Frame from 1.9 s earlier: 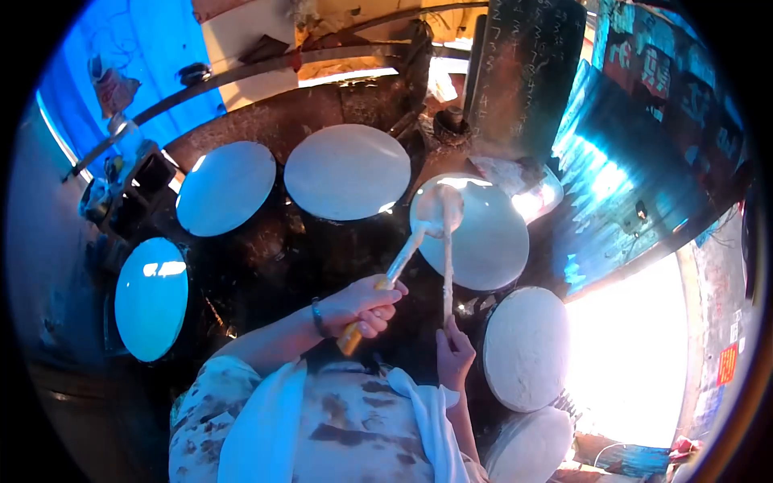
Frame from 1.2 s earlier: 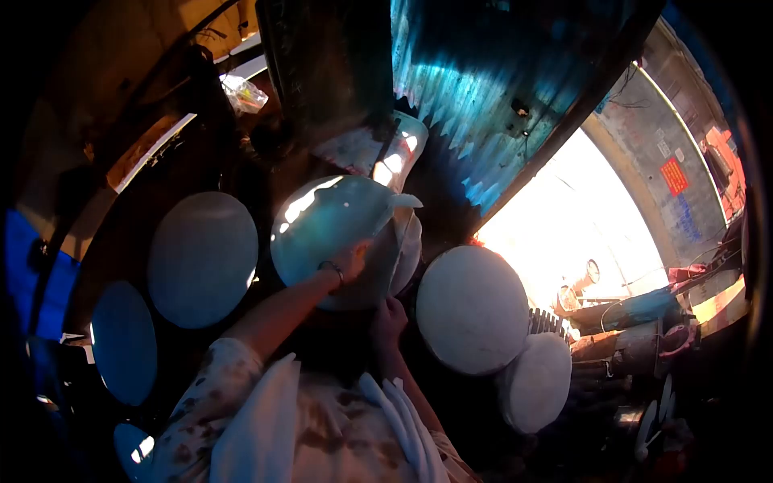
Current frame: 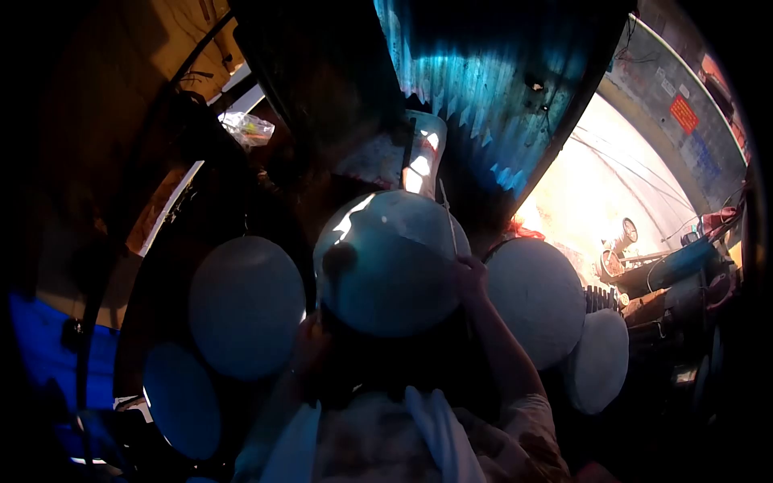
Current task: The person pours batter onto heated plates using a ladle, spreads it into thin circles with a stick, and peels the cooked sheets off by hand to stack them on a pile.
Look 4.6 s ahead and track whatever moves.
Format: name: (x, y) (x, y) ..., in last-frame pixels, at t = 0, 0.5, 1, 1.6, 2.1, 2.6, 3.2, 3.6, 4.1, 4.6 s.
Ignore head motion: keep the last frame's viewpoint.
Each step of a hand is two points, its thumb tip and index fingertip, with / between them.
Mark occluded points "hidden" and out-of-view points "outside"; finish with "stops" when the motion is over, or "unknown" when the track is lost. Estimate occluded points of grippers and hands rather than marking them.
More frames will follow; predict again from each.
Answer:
metal ladle with yellow handle: (325, 290) (301, 322) (258, 337) (259, 345) (259, 351) (276, 357) (298, 371) (268, 438) (275, 447) (301, 436)
flat wooden spreading stick: (452, 227) (387, 268) (408, 233) (389, 287) (401, 259) (383, 243) (390, 310) (342, 351) (353, 360) (415, 351)
left hand: (327, 342)/(318, 319) (321, 385)/(313, 359) (283, 386)/(290, 365) (307, 404)/(287, 369) (301, 401)/(287, 366) (315, 404)/(299, 370) (323, 426)/(316, 394) (300, 476)/(289, 448) outside/(298, 457) (320, 476)/(316, 449)
right hand: (433, 270)/(432, 268) (418, 287)/(414, 284) (439, 246)/(440, 248) (442, 288)/(436, 289) (436, 246)/(432, 244) (421, 264)/(418, 259) (435, 329)/(431, 323) (342, 371)/(339, 368) (373, 386)/(372, 388) (438, 381)/(435, 378)

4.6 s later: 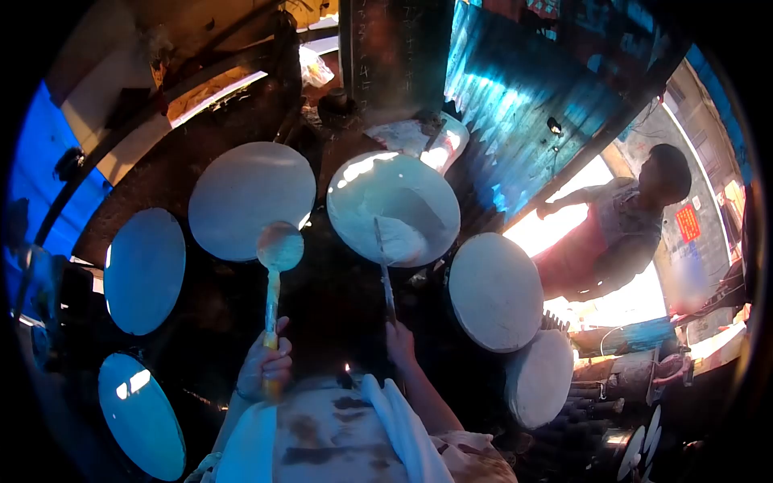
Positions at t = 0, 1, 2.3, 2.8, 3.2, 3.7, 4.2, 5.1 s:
metal ladle with yellow handle: (273, 296) (316, 289) (286, 262) (376, 226) (359, 231) (342, 200) (277, 268) (437, 304)
flat wooden spreading stick: (386, 284) (420, 262) (413, 237) (433, 267) (416, 244) (398, 190) (463, 225) (490, 304)
left hand: (273, 348)/(279, 318) (307, 335)/(320, 310) (285, 314)/(295, 277) (389, 254)/(380, 244) (369, 256)/(366, 255) (353, 216)/(365, 208) (267, 313)/(280, 303) (419, 334)/(435, 330)
right hand: (398, 318)/(395, 317) (393, 272)/(398, 264) (434, 253)/(430, 247) (417, 297)/(417, 288) (411, 264)/(409, 258) (400, 248)/(403, 230) (450, 252)/(454, 244) (472, 341)/(492, 315)

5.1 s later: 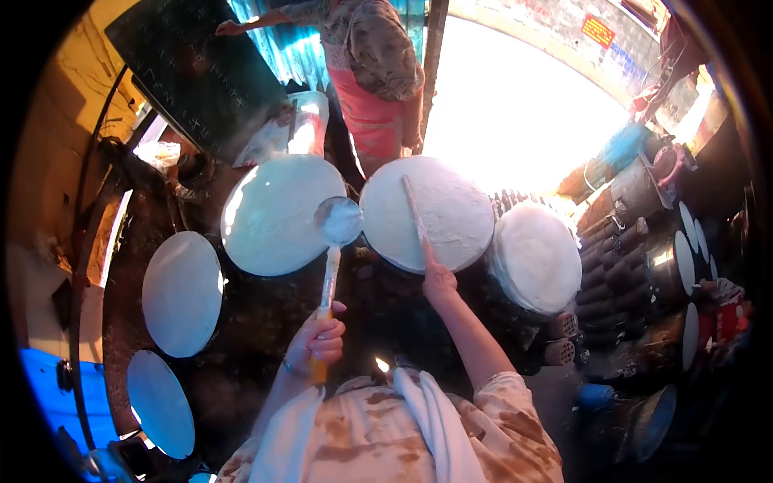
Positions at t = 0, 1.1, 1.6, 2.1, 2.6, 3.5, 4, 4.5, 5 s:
metal ladle with yellow handle: (330, 280) (346, 290) (338, 308) (355, 294) (367, 298) (371, 286) (340, 299) (247, 372) (179, 455)
flat wooden spreading stick: (420, 227) (443, 249) (452, 261) (417, 253) (438, 238) (468, 205) (476, 236) (437, 253) (278, 297)
left hand: (334, 318)/(346, 304) (347, 324)/(356, 311) (338, 342)/(346, 330) (359, 324)/(369, 311) (375, 329)/(384, 315) (381, 322)/(389, 306) (343, 337)/(350, 319) (262, 381)/(266, 367) (208, 471)/(196, 459)
right hand: (431, 272)/(431, 235) (445, 276)/(447, 262) (448, 278)/(454, 267) (418, 273)/(421, 260) (445, 276)/(443, 262) (483, 228)/(482, 216) (485, 256)/(482, 244) (471, 281)/(465, 270) (311, 331)/(309, 322)

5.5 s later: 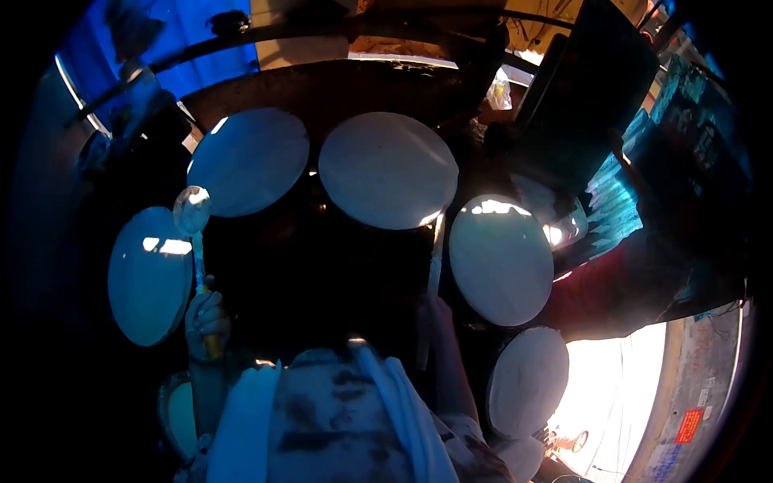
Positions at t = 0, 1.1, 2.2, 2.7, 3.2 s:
metal ladle with yellow handle: (198, 260) (186, 277) (227, 257) (225, 272) (170, 270)
flat wooden spreading stick: (435, 266) (403, 234) (374, 242) (243, 260) (199, 300)
left hand: (203, 287)/(213, 269) (195, 307)/(198, 291) (235, 286)/(242, 270) (250, 301)/(252, 288) (187, 302)/(182, 292)
right hand: (430, 301)/(421, 303) (396, 253)/(402, 242) (380, 286)/(384, 263) (293, 322)/(280, 289) (376, 383)/(364, 376)

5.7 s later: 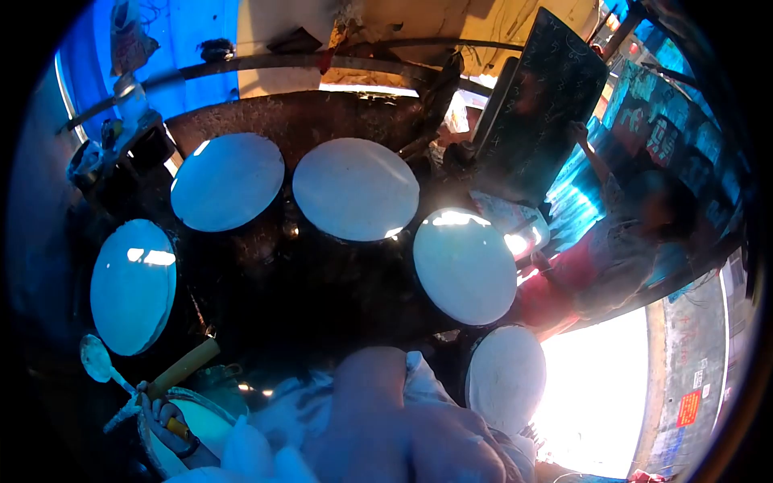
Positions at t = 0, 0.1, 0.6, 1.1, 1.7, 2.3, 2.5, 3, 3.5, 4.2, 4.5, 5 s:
metal ladle with yellow handle: (130, 391) (134, 396) (148, 425) (162, 463) (160, 475) (162, 472) (161, 471) (171, 482) outside (177, 466) (178, 462) (120, 434)
flat wooden spreading stick: (163, 382) (163, 385) (152, 396) (155, 422) (155, 435) (155, 436) (155, 436) (159, 442) (187, 479) (129, 398) (122, 359) (79, 295)
thin round white cooked sheet: (133, 286) (133, 286) (133, 286) (133, 286) (133, 286) (133, 286) (133, 286) (133, 286) (133, 286) (133, 286) (133, 286) (128, 247)
left hand: (144, 408)/(142, 399) (145, 412)/(142, 403) (149, 424)/(146, 417) (156, 444)/(159, 445) (155, 445)/(157, 445) (164, 455)/(165, 453) (158, 454)/(159, 452) (161, 466)/(161, 463) (183, 472)/(179, 467) (181, 465)/(182, 460) (177, 458)/(175, 455) (133, 457)/(124, 444)
right hand: outside outside (577, 390)/(530, 445) outside unknown

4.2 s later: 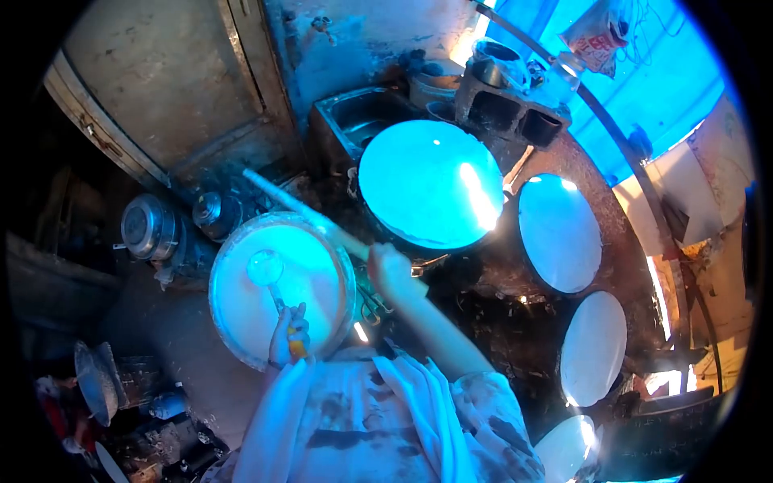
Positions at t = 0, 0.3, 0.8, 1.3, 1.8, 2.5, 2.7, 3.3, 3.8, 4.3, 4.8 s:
metal ladle with yellow handle: (279, 302) (285, 303) (287, 234) (407, 254) (522, 446) outside outside (422, 342) (288, 280) (327, 303) (240, 240)
flat wooden spreading stick: (338, 234) (373, 209) (449, 155) (512, 359) outside outside outside (518, 455) (386, 328) (358, 316) (315, 294)
thin round white cooked sheet: (430, 184) (430, 184) (488, 175) (483, 373) outside outside outside outside hidden hidden hidden
left hand: (282, 306)/(291, 307) (289, 300)/(294, 300) (266, 258)/(279, 245) (397, 274)/(420, 280) (509, 436)/(504, 451) outside outside (415, 346)/(402, 358) (303, 300)/(300, 296) (312, 304)/(309, 309) (248, 283)/(241, 294)
right hand: (379, 245)/(383, 245) (395, 218)/(400, 223) (461, 188)/(471, 181) (513, 422)/(520, 418) outside outside outside (467, 473)/(483, 470) (383, 381)/(390, 366) (349, 345)/(348, 340) (332, 329)/(323, 311)

